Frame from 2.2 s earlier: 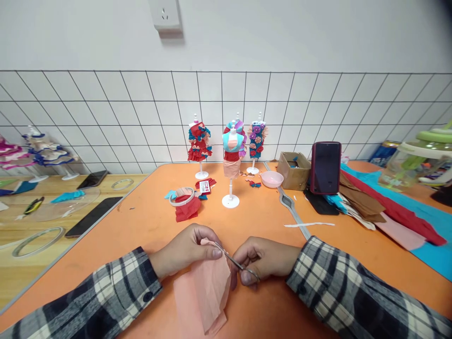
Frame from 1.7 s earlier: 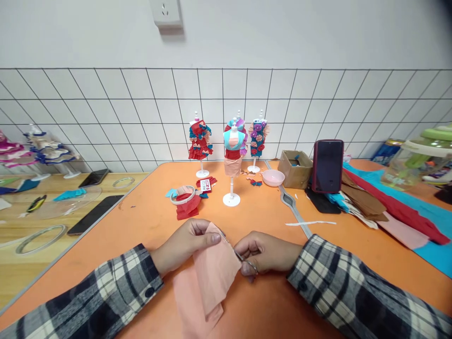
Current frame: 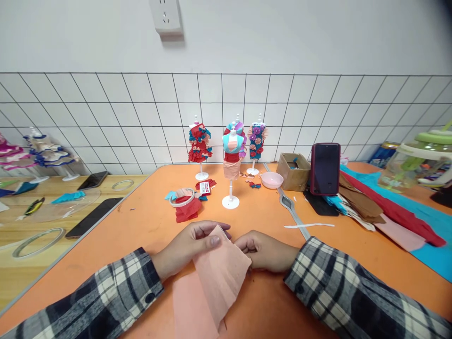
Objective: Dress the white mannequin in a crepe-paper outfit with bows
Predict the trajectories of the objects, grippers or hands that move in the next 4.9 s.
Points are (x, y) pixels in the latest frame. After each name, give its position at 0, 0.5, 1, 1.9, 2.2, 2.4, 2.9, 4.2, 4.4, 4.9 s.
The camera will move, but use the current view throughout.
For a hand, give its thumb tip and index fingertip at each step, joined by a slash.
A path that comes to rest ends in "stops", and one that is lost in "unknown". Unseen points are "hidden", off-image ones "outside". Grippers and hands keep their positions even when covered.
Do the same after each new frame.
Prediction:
small metal scissors: (238, 262) (238, 259) (237, 260) (260, 213) (264, 215) (264, 214) (262, 204) stops
pink crepe-paper piece: (223, 269) (220, 282) (222, 291) (222, 232) (224, 246) (224, 246) (230, 240) (241, 211) stops
pink crepe-paper sheet: (191, 307) (190, 310) (189, 311) (204, 267) (199, 268) (200, 267) (207, 245) (181, 211) (175, 213) (163, 210)
left hand: (223, 240)/(227, 241) (226, 247)/(227, 251) (229, 254)/(229, 258) (209, 220)/(218, 214) (192, 244)/(214, 229) (195, 264)/(204, 249) (204, 251)/(210, 249) (165, 218)/(179, 215) (165, 214)/(174, 209) (150, 210)/(156, 195)
right hand: (234, 270)/(234, 275) (239, 276)/(234, 282) (237, 278)/(237, 286) (263, 225)/(263, 217) (266, 227)/(261, 211) (266, 227)/(263, 210) (242, 237)/(243, 243) (189, 202)/(179, 199) (187, 206)/(178, 206) (182, 226)/(169, 214)

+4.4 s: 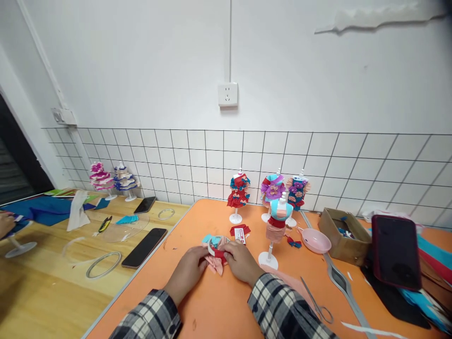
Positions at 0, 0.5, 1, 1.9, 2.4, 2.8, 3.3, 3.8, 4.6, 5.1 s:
pink crepe-paper piece: (291, 285) (291, 285) (293, 295) (275, 303) (275, 286) (273, 284) (276, 286) (277, 291) (276, 293) (274, 294)
pink crepe-paper sheet: (215, 263) (206, 257) (202, 256) stops
left hand: (206, 261)/(214, 256) (195, 254)/(200, 237) (296, 338)/(288, 309) (268, 321)/(272, 291) (276, 320)/(275, 323) (275, 320)/(272, 329) (271, 314)/(271, 323) (268, 311)/(274, 321) (268, 309)/(268, 321) (263, 306)/(266, 319)
right hand: (227, 256)/(218, 254) (228, 288)/(216, 270) (314, 318)/(306, 317) outside/(283, 336) (290, 334)/(283, 329) (284, 325)/(287, 331) (286, 323)/(282, 324) (283, 322)/(283, 322) (287, 322)/(286, 327) (281, 320)/(280, 320)

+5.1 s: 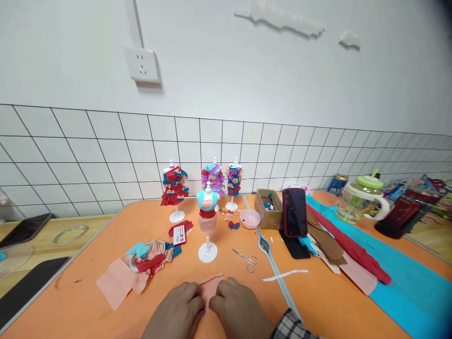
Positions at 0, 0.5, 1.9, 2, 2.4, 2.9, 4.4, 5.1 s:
small metal scissors: (246, 260) (246, 260) (246, 260) (246, 260) (246, 260) (246, 260) (218, 297) (215, 302)
pink crepe-paper piece: (210, 288) (207, 292) (211, 304) (211, 305) (213, 306) (205, 283) (212, 286) (205, 293)
left hand: (197, 307)/(201, 318) (199, 307)/(201, 314) (207, 312)/(213, 300) (209, 316)/(217, 295) (209, 310)/(213, 315) (191, 290)/(194, 295) (202, 300)/(204, 306) (203, 301)/(202, 291)
right hand: (217, 310)/(216, 311) (221, 312)/(217, 313) (220, 303)/(221, 310) (220, 302)/(221, 309) (219, 304)/(221, 312) (273, 242)/(271, 236) (226, 310)/(217, 306) (259, 272)/(254, 270)

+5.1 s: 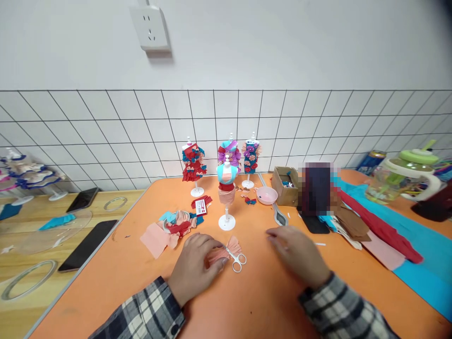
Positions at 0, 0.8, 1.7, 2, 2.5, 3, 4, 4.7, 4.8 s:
long white tape strip: (319, 244) (295, 245) (257, 236) (256, 240) (256, 248) (255, 257) (283, 211) (294, 231) (294, 232)
left hand: (224, 257)/(223, 250) (221, 260)/(226, 266) (243, 248)/(243, 256) (246, 255)/(246, 258) (247, 259)/(249, 262) (244, 253)/(245, 259) (264, 278)/(260, 230) (228, 254)/(245, 233) (232, 259)/(246, 238)
right hand: (275, 239)/(269, 237) (310, 239)/(308, 241) (269, 251)/(259, 224) (256, 250)/(249, 244) (260, 254)/(253, 254) (263, 251)/(256, 254) (271, 228)/(279, 205) (295, 226)/(298, 203) (296, 228)/(299, 206)

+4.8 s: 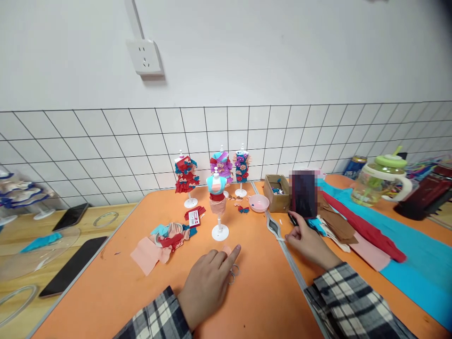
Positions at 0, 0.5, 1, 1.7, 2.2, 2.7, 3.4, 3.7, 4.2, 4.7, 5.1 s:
long white tape strip: (282, 239) (285, 248) stops
short white tape piece: hidden hidden hidden (237, 264) (236, 265) (232, 270) (233, 268) (234, 268) (235, 267) (230, 265) (222, 270)
left hand: (225, 271)/(239, 248) (232, 283)/(243, 260) (233, 288)/(242, 262) (234, 277)/(237, 283) (232, 275)/(237, 289) (228, 277)/(234, 287) (226, 277)/(235, 286) (227, 276)/(235, 286) (227, 276)/(234, 291) (224, 271)/(233, 283) (220, 267)/(225, 280)
right hand: (287, 235)/(290, 213) (287, 244)/(282, 223) (286, 234)/(284, 216) (256, 282)/(231, 272) (254, 285)/(229, 275) (252, 289)/(227, 274) (251, 292)/(226, 274) (253, 291)/(226, 274) (254, 292)/(226, 276) (243, 294)/(226, 271) (238, 298)/(224, 266)

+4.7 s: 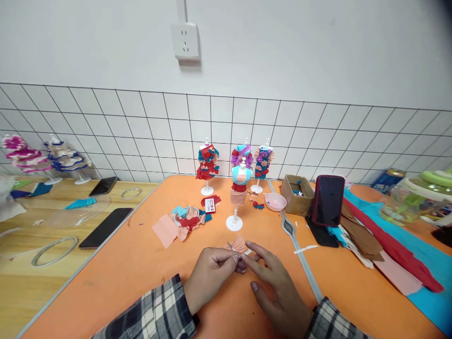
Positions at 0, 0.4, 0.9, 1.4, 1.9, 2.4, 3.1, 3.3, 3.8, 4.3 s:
short white tape piece: (246, 252) (239, 255) (237, 264) (235, 252) (232, 248) (244, 259) (254, 276) (247, 266) (243, 267) (249, 264)
left hand: (242, 256)/(249, 269) (238, 252)/(241, 265) (236, 247)/(235, 261) (225, 238)/(226, 258) (244, 258)/(238, 232) (247, 273)/(241, 234) (247, 288)/(253, 284) (240, 267)/(248, 262) (256, 275)/(254, 267) (252, 277)/(255, 265)
right hand: (257, 282)/(243, 257) (254, 284)/(240, 252) (250, 290)/(234, 251) (263, 269)/(243, 246) (265, 274)/(241, 249) (268, 264)/(247, 249) (262, 259)/(261, 261) (259, 260)/(259, 263) (253, 262)/(255, 267) (254, 263)/(256, 268)

